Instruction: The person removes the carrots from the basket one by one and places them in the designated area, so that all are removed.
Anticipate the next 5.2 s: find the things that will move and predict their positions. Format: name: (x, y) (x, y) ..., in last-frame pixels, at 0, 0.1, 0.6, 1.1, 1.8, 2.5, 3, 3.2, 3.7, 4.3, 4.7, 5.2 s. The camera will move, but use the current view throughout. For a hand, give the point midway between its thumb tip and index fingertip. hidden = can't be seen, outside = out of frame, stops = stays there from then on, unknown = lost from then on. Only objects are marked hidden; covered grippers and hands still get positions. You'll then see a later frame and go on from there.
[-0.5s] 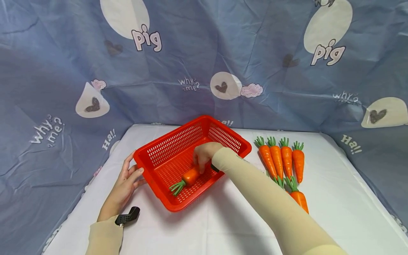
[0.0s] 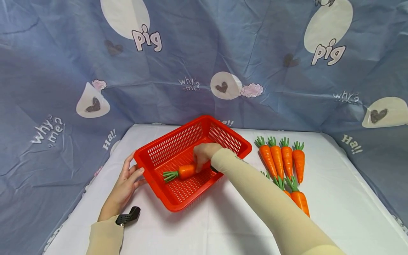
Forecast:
orange carrot with green top: (195, 169) (195, 169) (195, 164) (196, 159) (202, 151) (205, 144) (212, 139) (216, 139) (223, 140) (238, 142) (249, 144) (263, 149)
right hand: (193, 169) (192, 168) (189, 163) (192, 160) (197, 152) (201, 145) (208, 141) (211, 141) (219, 142) (233, 144) (244, 146) (258, 150)

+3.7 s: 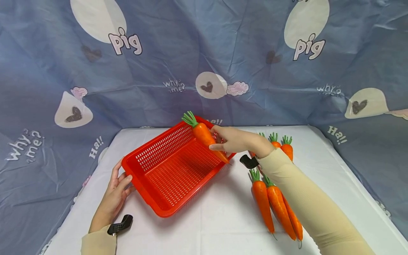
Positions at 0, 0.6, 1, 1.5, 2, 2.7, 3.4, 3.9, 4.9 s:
orange carrot with green top: (210, 141) (224, 143) (235, 144) (249, 148) (262, 154) (281, 163) (300, 179) (310, 194) (308, 212)
right hand: (206, 144) (219, 145) (230, 146) (244, 149) (258, 155) (275, 164) (294, 179) (305, 192) (302, 210)

